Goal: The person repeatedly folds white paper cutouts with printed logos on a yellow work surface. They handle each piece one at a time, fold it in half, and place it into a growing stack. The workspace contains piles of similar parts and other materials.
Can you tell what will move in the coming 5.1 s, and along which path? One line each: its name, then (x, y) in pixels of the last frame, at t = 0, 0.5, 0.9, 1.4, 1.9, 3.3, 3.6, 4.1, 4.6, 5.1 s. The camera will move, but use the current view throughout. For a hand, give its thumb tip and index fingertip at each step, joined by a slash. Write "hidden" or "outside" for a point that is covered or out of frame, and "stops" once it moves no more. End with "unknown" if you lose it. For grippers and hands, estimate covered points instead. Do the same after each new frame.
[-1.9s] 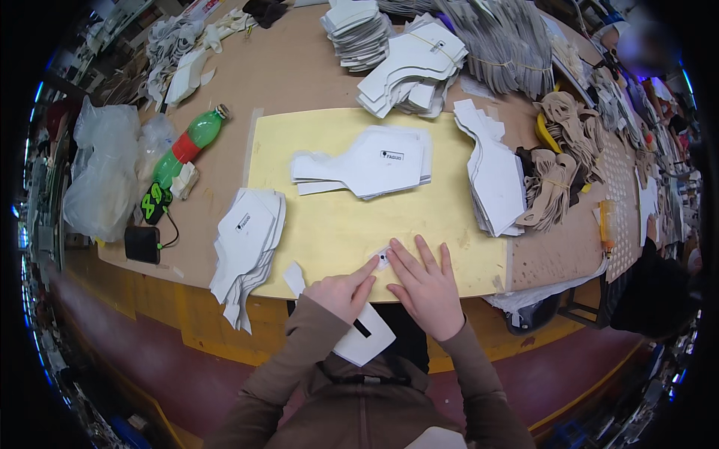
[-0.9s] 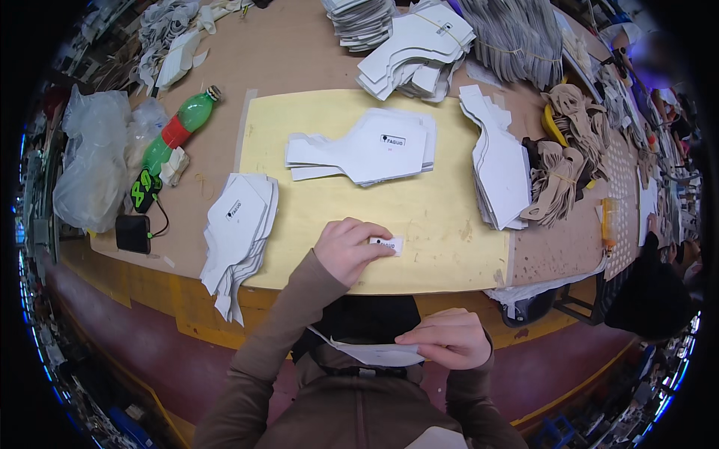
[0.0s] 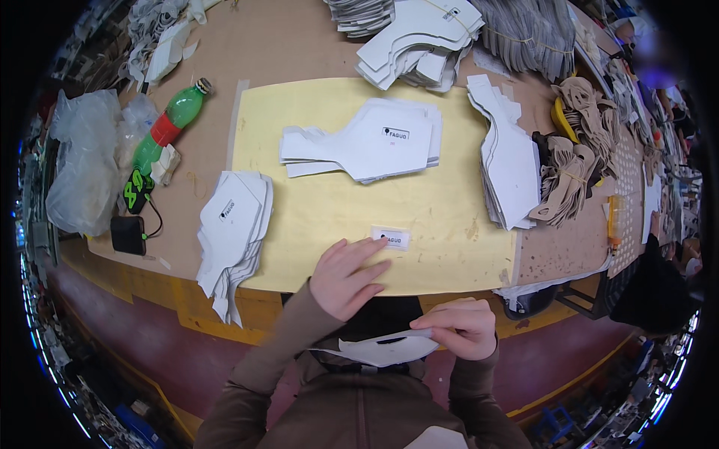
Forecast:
white shoe cutout with label window and thin backing: (380, 350) (366, 323) (381, 261) stops
left hand: (375, 291)/(383, 256) (349, 316)/(341, 272) (373, 254)/(369, 215) (370, 251)/(367, 218) (372, 251)/(370, 221) (373, 250)/(371, 220) (373, 249)/(371, 220) (373, 248)/(372, 220) (372, 248)/(371, 217) (372, 246)/(366, 214)
right hand: (421, 331)/(412, 321) (416, 300)/(412, 287) (412, 262)/(414, 249) (411, 259)/(415, 247) (411, 258)/(414, 245) (412, 263)/(408, 248) (413, 268)/(406, 249) (412, 268)/(394, 249) stops

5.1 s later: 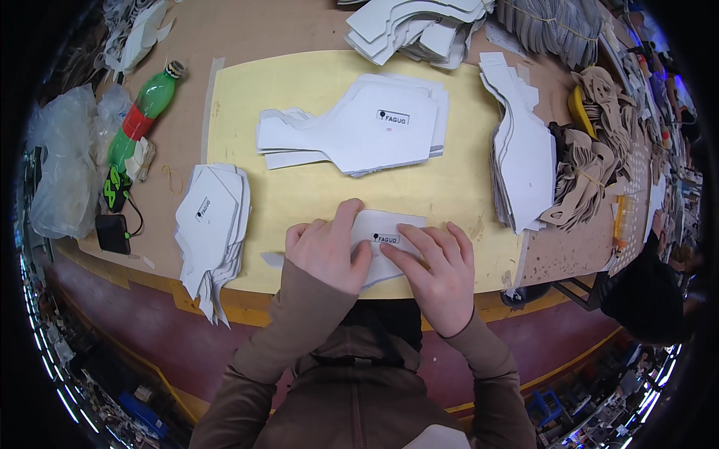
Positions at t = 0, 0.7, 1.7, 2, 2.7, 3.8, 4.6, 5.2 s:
white shoe cutout with label window and thin backing: (376, 254) (373, 254) (373, 251) (373, 250) (372, 249) (375, 254) (405, 238) (382, 254)
small FAGUO logo label: (385, 238) (385, 238) (385, 238) (385, 238) (385, 238) (387, 245) (390, 254) hidden
left hand: (365, 243)/(357, 208) (361, 232)/(349, 228) (350, 266)/(366, 231) (351, 266)/(366, 238) (346, 274)/(378, 245) (362, 246)/(347, 227) (360, 264)/(361, 206) (356, 254)/(362, 239)
right hand: (409, 264)/(389, 246) (409, 265)/(391, 246) (406, 255)/(403, 225) (408, 249)/(408, 230) (402, 243)/(404, 234) (421, 261)/(439, 229) (393, 302)/(401, 283) (419, 254)/(426, 227)

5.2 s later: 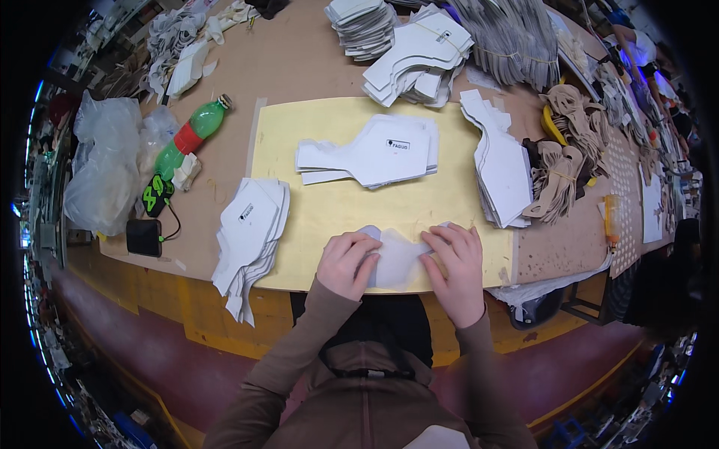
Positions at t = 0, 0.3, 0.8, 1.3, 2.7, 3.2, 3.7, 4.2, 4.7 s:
white shoe cutout with label window and thin backing: (393, 258) (395, 258) (394, 261) (395, 260) (395, 271) (405, 268) stops
left hand: (372, 257)/(377, 244) (370, 256)/(372, 249) (369, 256)/(371, 249) (369, 256)/(371, 248) (375, 267)/(379, 258) (383, 264)/(387, 255) (381, 263)/(384, 254) (376, 272)/(385, 255) (376, 275)/(388, 257)
right hand: (425, 259)/(429, 234) (422, 269)/(435, 258) (429, 261)/(429, 251) (429, 266)/(437, 262) (436, 279)/(434, 286) (446, 273)/(437, 277) (413, 298)/(400, 317) (431, 281)/(429, 308) (444, 281)/(445, 309)

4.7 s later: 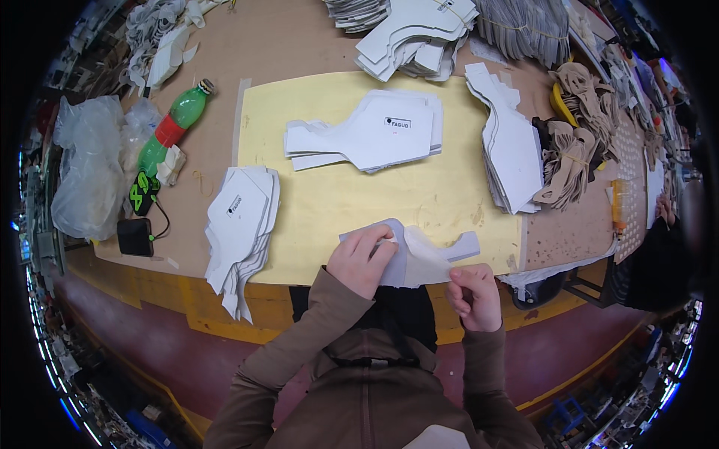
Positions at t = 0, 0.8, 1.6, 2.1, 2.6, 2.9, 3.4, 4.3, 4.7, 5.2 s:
white shoe cutout with label window and thin backing: (410, 256) (401, 246) (390, 245) (391, 245) (391, 245) (389, 245) (388, 246) (376, 247) (382, 246) (402, 261)
small FAGUO logo label: hidden (374, 245) (375, 233) (378, 235) (378, 236) (376, 237) (369, 236) (356, 235) (373, 241) (394, 248)
left hand: (377, 263)/(389, 244) (426, 280)/(430, 274) (357, 258)/(334, 224) (353, 255)/(354, 235) (352, 255)/(351, 228) (350, 254)/(350, 227) (402, 255)/(396, 210) (346, 247)/(325, 204) (387, 265)/(377, 219) (363, 284)/(366, 249)
right hand: (450, 270)/(451, 299) (454, 258)/(454, 240) (450, 255)/(453, 239) (449, 255)/(453, 238) (450, 255)/(454, 238) (450, 255)/(454, 238) (449, 255)/(452, 237) (442, 256)/(444, 239) (462, 248)/(462, 236) (466, 245)/(465, 237)

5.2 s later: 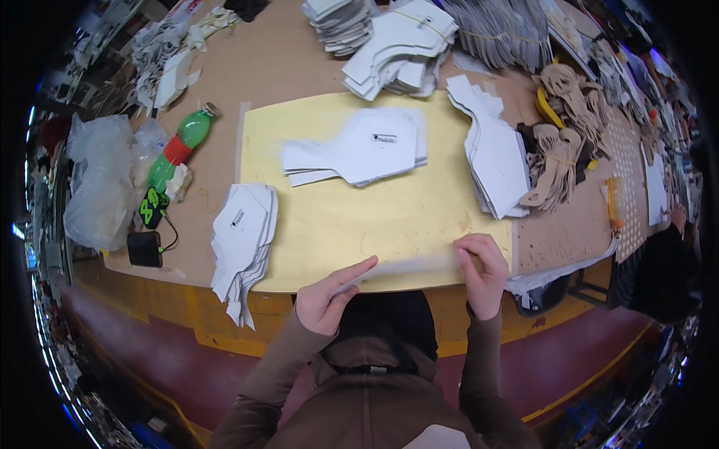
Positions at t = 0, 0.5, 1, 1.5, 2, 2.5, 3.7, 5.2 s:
white shoe cutout with label window and thin backing: (393, 268) (382, 257) (414, 251) (360, 149) stops
small FAGUO logo label: (385, 256) (405, 262) (443, 247) (383, 139) stops
white shoe cutout with logo and thin backing: (238, 229) (238, 229) (238, 229) (238, 229) (240, 228) (299, 263) (392, 282) (389, 261)
left hand: (358, 291)/(360, 258) (370, 248)/(370, 232) (372, 243)/(376, 235) (327, 162)/(331, 160) (249, 226)/(221, 208) (293, 243)/(292, 227) (398, 306)/(390, 265) (413, 285)/(413, 273)
right hand: (457, 252)/(456, 244) (417, 272)/(411, 263) (461, 249)/(459, 235) (454, 236)/(454, 223) (451, 233)/(450, 223) (424, 256)/(422, 234) (401, 280)/(396, 258) (423, 281)/(426, 271)

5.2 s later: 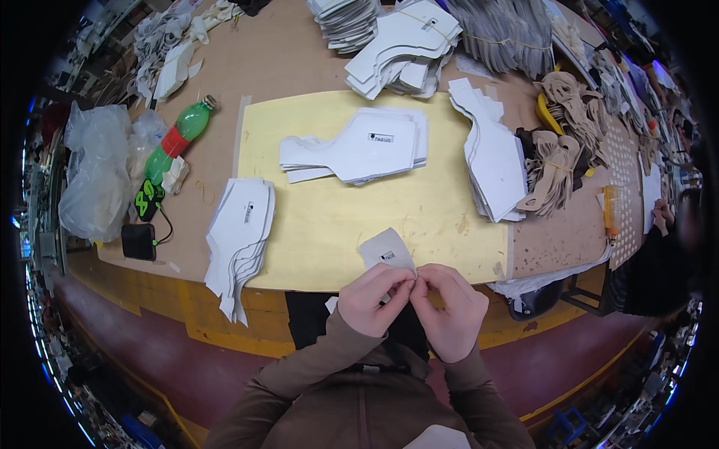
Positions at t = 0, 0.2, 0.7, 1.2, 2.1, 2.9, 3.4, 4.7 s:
white shoe cutout with logo and thin backing: (385, 260) (383, 257) (379, 260) (370, 261) (399, 278) (400, 283) (407, 276) (367, 257)
left hand: (408, 286)/(409, 274) (408, 283)/(407, 272) (381, 278)/(378, 275) (374, 279)/(370, 278) (371, 299)/(353, 305) (387, 291)/(384, 261) (354, 286)/(350, 283) (329, 240)/(317, 223)
right hand: (418, 282)/(422, 272) (419, 279)/(421, 268) (400, 281)/(399, 272) (389, 283)/(384, 276) (428, 264)/(429, 258) (429, 290)/(426, 289) (473, 253)/(471, 251) (416, 255)/(418, 237)

